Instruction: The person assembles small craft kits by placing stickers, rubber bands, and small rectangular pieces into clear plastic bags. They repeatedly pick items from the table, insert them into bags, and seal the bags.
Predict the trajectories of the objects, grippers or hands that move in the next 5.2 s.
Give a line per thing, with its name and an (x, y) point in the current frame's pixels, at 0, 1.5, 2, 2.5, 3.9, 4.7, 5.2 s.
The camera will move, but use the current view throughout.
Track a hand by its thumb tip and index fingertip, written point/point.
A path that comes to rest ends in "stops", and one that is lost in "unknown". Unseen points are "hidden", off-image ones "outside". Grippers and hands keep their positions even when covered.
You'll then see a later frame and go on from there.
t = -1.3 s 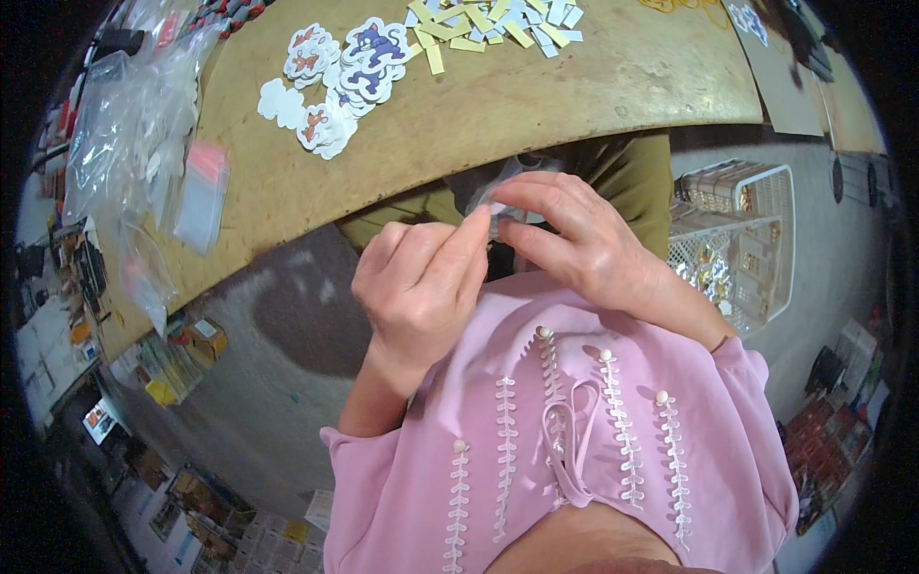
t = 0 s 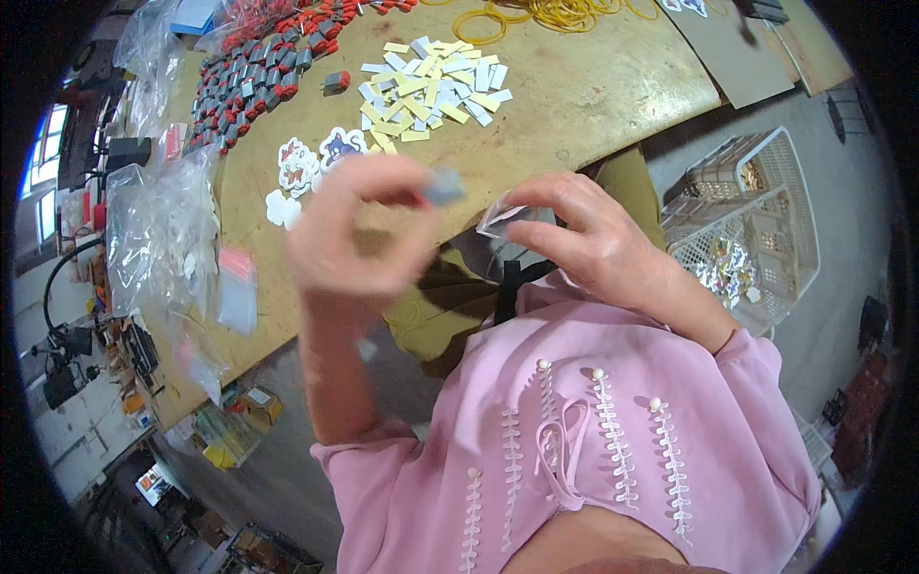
small clear zip bag: (501, 220) (546, 221) (550, 207) (534, 226) (548, 221) (538, 227) (542, 234)
gray block with red tip: (442, 188) (550, 214) (549, 202) hidden hidden hidden hidden
small red piece: hidden hidden (397, 55) (533, 215) hidden hidden hidden
bunch of yellow rubber bands: (480, 26) (480, 26) (480, 26) (480, 26) (480, 26) (559, 82) (557, 121)
left hand: (416, 196)/(411, 166) (374, 28)/(369, 21) (394, 61)/(392, 54) (507, 210)/(517, 192) outside (545, 111)/(540, 95) (544, 148)/(534, 138)
right hand: (534, 255)/(521, 231) (574, 246)/(566, 229) (575, 237)/(567, 221) (553, 248)/(543, 234) (566, 281)/(568, 236) (560, 292)/(560, 244) (561, 291)/(561, 250)

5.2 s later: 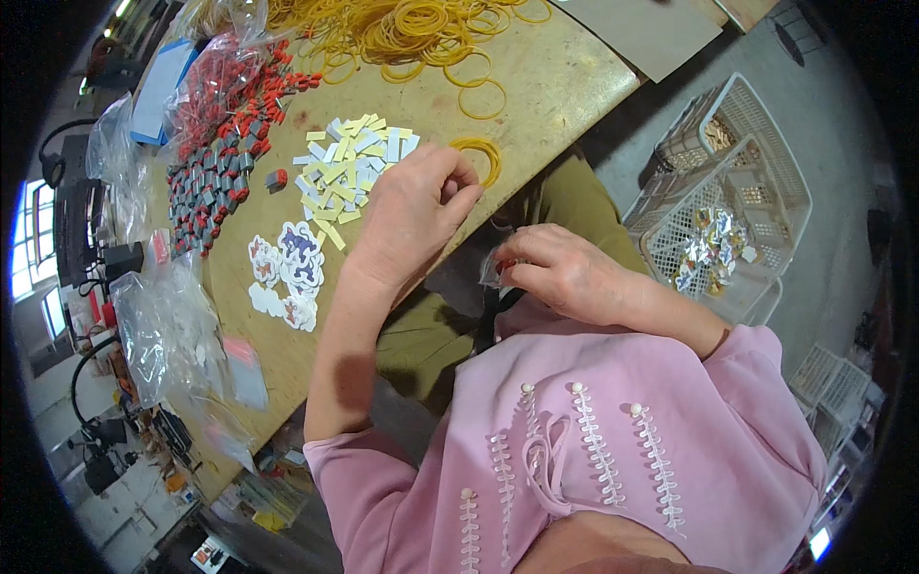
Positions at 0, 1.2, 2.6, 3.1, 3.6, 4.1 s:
small clear zip bag: (494, 270) (502, 271) (473, 318) (468, 335) (464, 328) (456, 321)
bunch of yellow rubber bands: (475, 162) (490, 177) (465, 318) (472, 328) (469, 319) (463, 315)
left hand: (473, 190)/(461, 183) (484, 205)/(479, 197) (458, 370)/(447, 335) (466, 365)/(452, 344) (467, 362)/(458, 327) (460, 342)/(436, 312)
right hand: (526, 319)/(513, 282) (528, 305)/(524, 278) (494, 334)/(474, 328) (493, 349)/(470, 345) (493, 339)/(474, 333) (485, 329)/(467, 320)

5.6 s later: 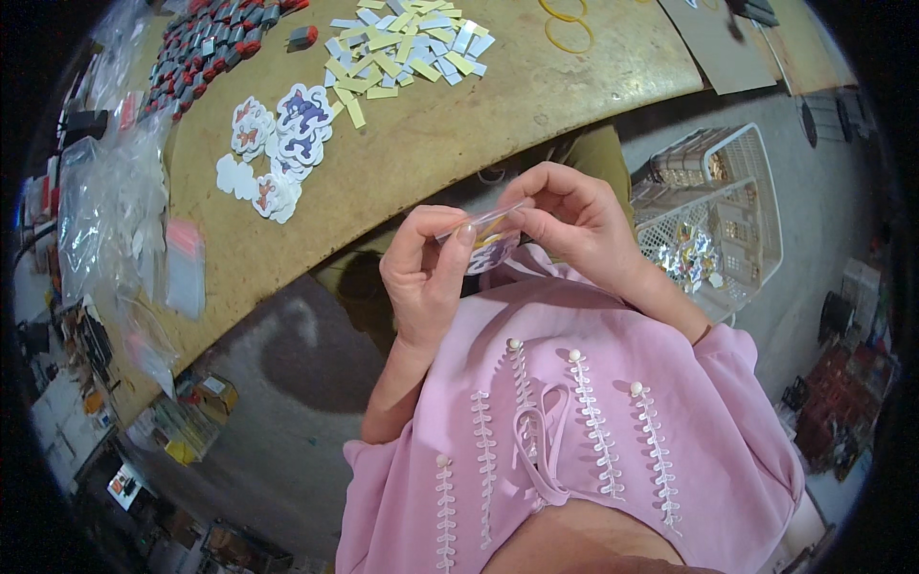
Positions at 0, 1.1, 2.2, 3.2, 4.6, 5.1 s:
small clear zip bag: (488, 238) (605, 202) hidden hidden hidden hidden
small clear zip bag: hidden hidden (186, 274) (468, 257) (460, 231) (452, 263)
left hand: (466, 227)/(463, 225) (474, 253)/(470, 252) (225, 287)/(219, 280) (448, 277)/(456, 254) (454, 264)/(447, 261) (335, 191)/(319, 170)
right hand: (509, 216)/(503, 202) (624, 173)/(616, 174) (496, 234)/(493, 232) (471, 243)/(474, 265) (483, 217)/(481, 222) (497, 273)/(475, 263)

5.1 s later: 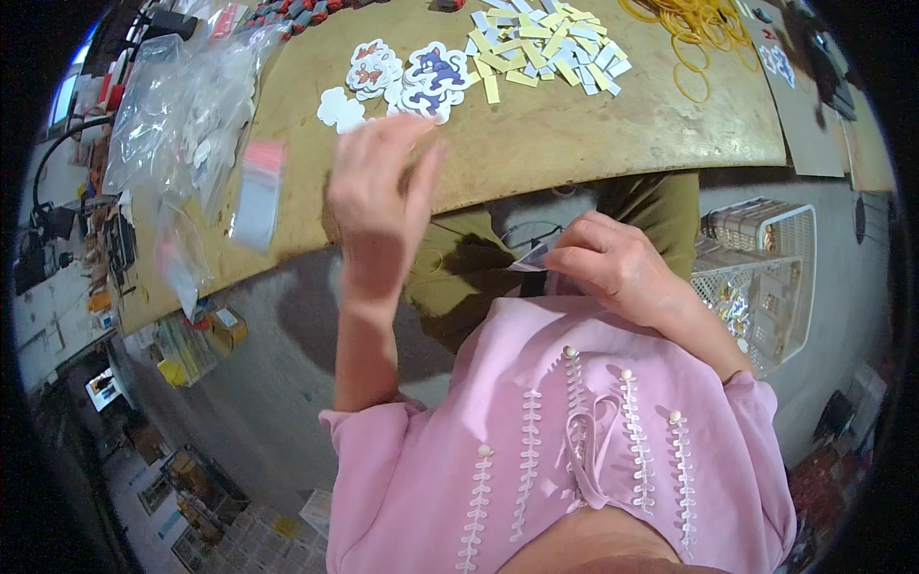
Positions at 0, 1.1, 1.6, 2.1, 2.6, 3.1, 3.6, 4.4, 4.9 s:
purple cat sticker: (428, 102) (431, 83) (495, 152) (497, 152) (474, 117) (573, 145) stops
left hand: (443, 157)/(436, 132) (424, 94)/(417, 94) (490, 188)/(484, 160) (479, 172)/(484, 152) (454, 144)/(474, 108) (408, 155)/(395, 122) (367, 160)/(365, 141) (374, 155)/(369, 147) (379, 164)/(373, 146)

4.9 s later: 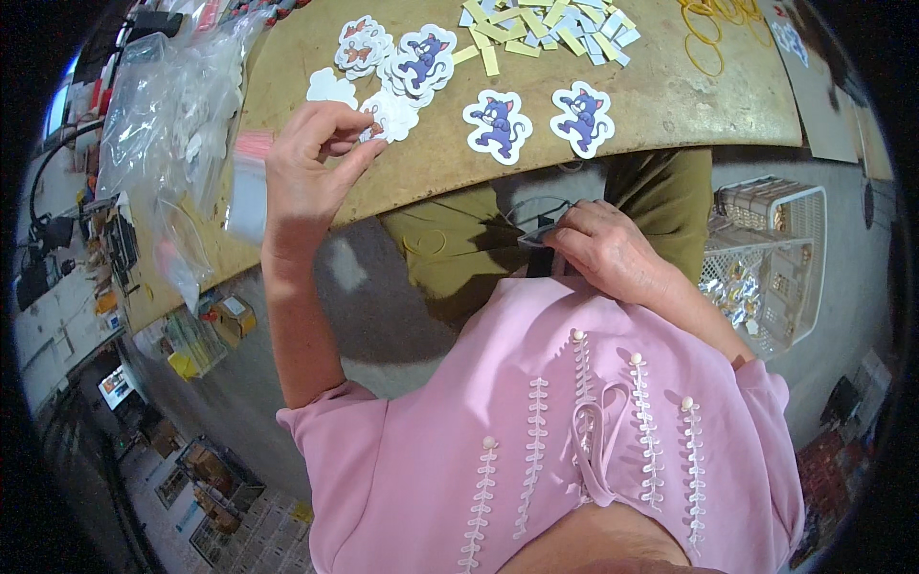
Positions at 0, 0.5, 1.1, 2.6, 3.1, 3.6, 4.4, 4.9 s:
small clear zip bag: (537, 235) (536, 235) (537, 235) (535, 236) (537, 232) (535, 227) (585, 201) (581, 220)
purple cat sticker: (582, 118) (582, 118) (582, 118) (582, 118) (582, 118) (582, 118) (552, 139) (579, 218)
brown mouse sticker: (379, 118) (379, 118) (379, 118) (377, 124) (368, 126) (562, 119) hidden hidden
left hand: (375, 143)/(367, 125) (381, 144)/(371, 129) (375, 146)/(369, 130) (368, 135)/(364, 128) (340, 135)/(340, 127) (533, 139)/(540, 136) (542, 150)/(552, 128) (552, 223)/(565, 206)
right hand: (567, 254)/(553, 242) (566, 257)/(556, 243) (565, 260)/(553, 244) (566, 258)/(554, 242) (568, 260)/(554, 241) (565, 264)/(555, 241) (606, 237)/(607, 209) (583, 248)/(582, 223)

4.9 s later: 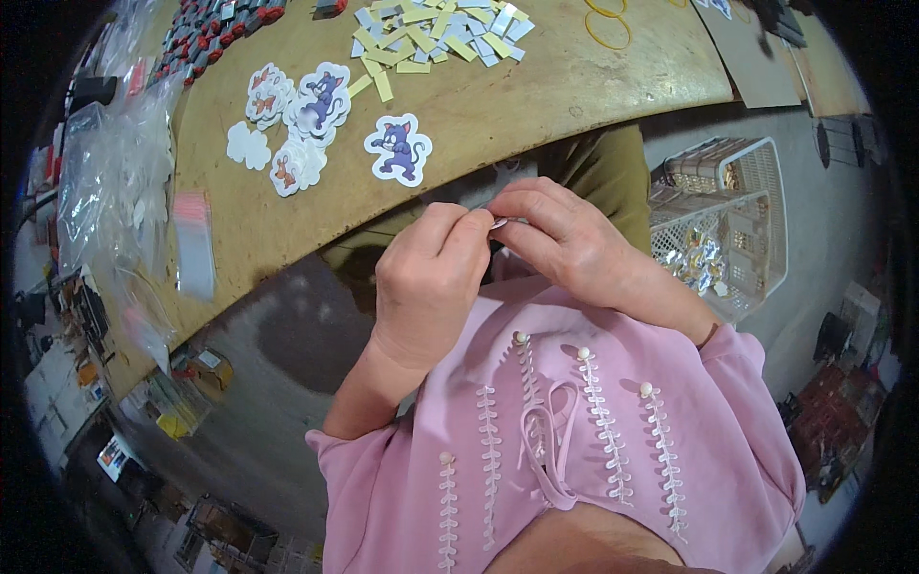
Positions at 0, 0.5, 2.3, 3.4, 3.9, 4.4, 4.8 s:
small clear zip bag: (503, 225) (485, 231) (502, 197) (498, 202) (535, 173) (541, 179) (560, 166)
gray block with red tip: (329, 7) (329, 7) (329, 7) (329, 1) (532, 168) (546, 170) (566, 162)
small yellow rectangular strip: (382, 86) (382, 86) (423, 78) hidden hidden hidden hidden
left hand: (474, 234)/(483, 216) (468, 241)/(472, 223) (416, 103)/(407, 84) (327, 8)/outside (507, 182)/(529, 148) outside outside
right hand: (512, 253)/(505, 228) (512, 259)/(501, 235) (540, 235)/(531, 206) (541, 228)/(534, 204) (553, 213)/(536, 187) (567, 213)/(557, 193) (582, 198)/(576, 182)

